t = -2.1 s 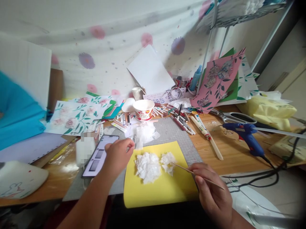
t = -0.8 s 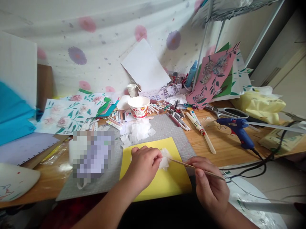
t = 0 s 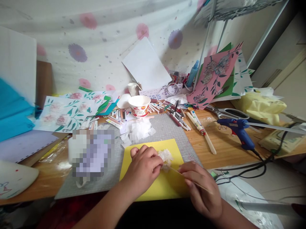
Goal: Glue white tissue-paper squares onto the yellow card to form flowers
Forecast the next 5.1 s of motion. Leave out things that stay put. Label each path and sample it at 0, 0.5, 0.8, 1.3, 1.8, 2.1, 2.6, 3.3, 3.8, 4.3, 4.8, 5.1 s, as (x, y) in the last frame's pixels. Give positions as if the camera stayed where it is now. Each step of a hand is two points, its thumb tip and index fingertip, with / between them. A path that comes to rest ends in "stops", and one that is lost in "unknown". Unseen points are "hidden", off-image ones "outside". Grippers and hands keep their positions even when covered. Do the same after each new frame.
wooden craft stick: (190, 180) (191, 171) (193, 167) (195, 166) (194, 165) (193, 165) (193, 165) (193, 164) (192, 166) (206, 169) (189, 176) (190, 172)
white tissue square: hidden hidden hidden hidden (131, 133) (132, 133) (133, 133) (147, 155) (156, 167) (165, 163) (165, 165) (167, 167)
left hand: (155, 163)/(160, 169) (143, 160)/(149, 163) (123, 142)/(127, 139) (131, 134)/(134, 135) (130, 135)/(132, 133) (132, 133)/(134, 135) (133, 134)/(133, 131) (149, 150)/(153, 154) (156, 159)/(160, 165) (157, 163)/(161, 170) (157, 165)/(162, 165) (160, 166)/(165, 172)
right hand: (188, 180)/(181, 178) (194, 173)/(188, 171) (198, 168)/(194, 165) (201, 164)/(196, 162) unknown

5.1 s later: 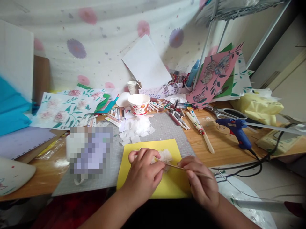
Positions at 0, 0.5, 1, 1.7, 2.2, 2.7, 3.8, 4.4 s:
wooden craft stick: (188, 170) (189, 160) (194, 160) (191, 154) (191, 154) (196, 156) (196, 155) (181, 166)
white tissue square: hidden hidden hidden hidden hidden (129, 135) (166, 165) (165, 165)
left hand: (159, 164)/(163, 170) (159, 168)/(164, 173) (159, 171)/(165, 171) (160, 174)/(165, 171) (162, 179)/(169, 172) (127, 136)/(130, 134) (159, 159)/(159, 167) (160, 166)/(161, 162)
right hand: (189, 170)/(183, 170) (197, 158)/(192, 158) (199, 155)/(195, 157) (196, 150)/(193, 151) (197, 150)/(194, 152) (202, 153)/(199, 153) (203, 150)/(200, 152) (179, 166)/(174, 169)

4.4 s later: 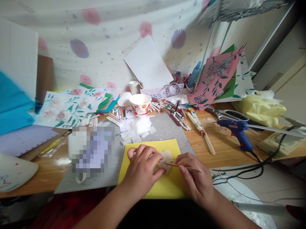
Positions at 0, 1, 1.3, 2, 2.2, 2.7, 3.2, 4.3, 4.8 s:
wooden craft stick: (182, 167) (195, 168) (192, 164) (203, 157) (202, 158) (201, 158) (203, 164) (199, 168) (194, 169)
white tissue square: (165, 165) (169, 171) (169, 170) (166, 171) (166, 171) (166, 171) hidden hidden hidden
white tissue square: hidden hidden hidden (135, 138) (139, 135) (143, 139) (168, 168) stops
left hand: (161, 166)/(162, 163) (158, 166)/(168, 171) (158, 166)/(166, 173) (129, 138)/(133, 138) (136, 136)/(138, 135) (143, 138)/(146, 143) (163, 162)/(165, 169) (162, 165)/(165, 171) (159, 165)/(167, 169)
right hand: (180, 167)/(175, 169) (200, 166)/(195, 167) (199, 162)/(194, 162) (209, 153)/(206, 154) (208, 154)/(205, 156) (206, 153)/(204, 156) (209, 160)/(204, 161) (201, 168)/(197, 169) (198, 169)/(193, 170)

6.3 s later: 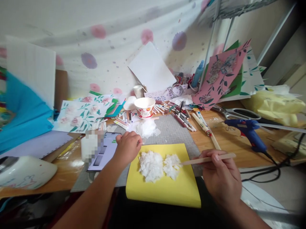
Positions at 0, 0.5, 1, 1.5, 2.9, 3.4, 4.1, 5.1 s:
wooden craft stick: (208, 159) (203, 162) (206, 171) (188, 168) (189, 168) (204, 162) (202, 175) (204, 164)
white tissue square: (141, 143) (174, 168) (175, 171) (176, 170) (175, 170) (177, 170) (175, 172) (172, 172)
left hand: (138, 144)/(140, 147) (167, 163)/(170, 170) (167, 165)/(169, 174) (167, 169)/(171, 173) (168, 171)/(170, 177) (169, 173)/(174, 174) (167, 174)/(173, 176) (148, 158)/(154, 157)
right hand: (214, 156)/(211, 159) (206, 159)/(202, 161) (208, 170)/(203, 169) (186, 168)/(182, 171) (188, 165)/(185, 169) (205, 158)/(202, 161) (202, 175)/(197, 176) (209, 161)/(203, 162)

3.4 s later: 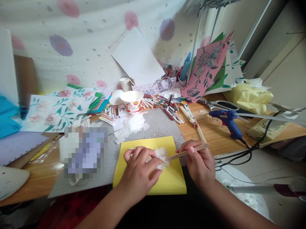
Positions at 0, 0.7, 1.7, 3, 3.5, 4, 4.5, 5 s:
wooden craft stick: (187, 152) (185, 165) (188, 154) (187, 153) (191, 151) (177, 156) (162, 155) (189, 139)
white tissue square: hidden hidden hidden (130, 130) (161, 158) (162, 159) stops
left hand: (156, 166)/(160, 167) (154, 167)/(160, 168) (134, 153)/(140, 152) (128, 129)/(129, 131) (152, 159)/(153, 167) (156, 161)/(156, 168) (150, 163)/(154, 164) (159, 170)/(164, 161)
right hand: (189, 148)/(186, 151) (186, 164)/(181, 165) (192, 151)/(187, 152) (194, 152)/(190, 151) (197, 146)/(193, 148) (176, 156)/(171, 159) (158, 152)/(159, 160) (179, 141)/(176, 148)

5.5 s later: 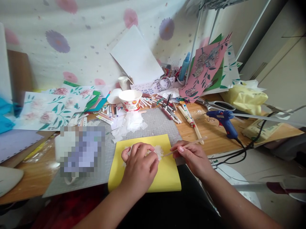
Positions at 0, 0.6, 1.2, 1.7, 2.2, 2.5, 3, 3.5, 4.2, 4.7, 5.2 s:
wooden craft stick: (182, 148) (178, 148) (144, 120) (151, 114) (157, 122) (163, 146) (161, 141) (169, 158) (164, 177) (164, 174) (185, 149)
yellow card: (144, 163) (139, 166) (133, 167) stops
white tissue square: hidden hidden hidden (144, 120) (153, 130) (154, 155) (145, 168) (148, 163) (146, 159) (145, 158) (141, 158)
white tissue square: hidden hidden hidden hidden (155, 133) (152, 159) (158, 148) stops
left hand: (153, 158)/(156, 164) (147, 161)/(150, 165) (146, 164)/(147, 168) (135, 157)/(141, 161) (135, 157)/(140, 161) (140, 165)/(140, 154) (138, 167)/(139, 173) (140, 161)/(141, 167) (142, 160)/(144, 162) (141, 160)/(143, 164) (143, 154)/(147, 154)
right hand: (176, 147)/(173, 156) (170, 150)/(171, 158) (139, 126)/(139, 123) (144, 122)/(145, 119) (151, 133)/(160, 133) (152, 162)/(163, 160) (164, 148)/(164, 148) (162, 158)/(158, 160) (157, 168)/(151, 172) (156, 167)/(151, 172) (178, 145)/(177, 149)

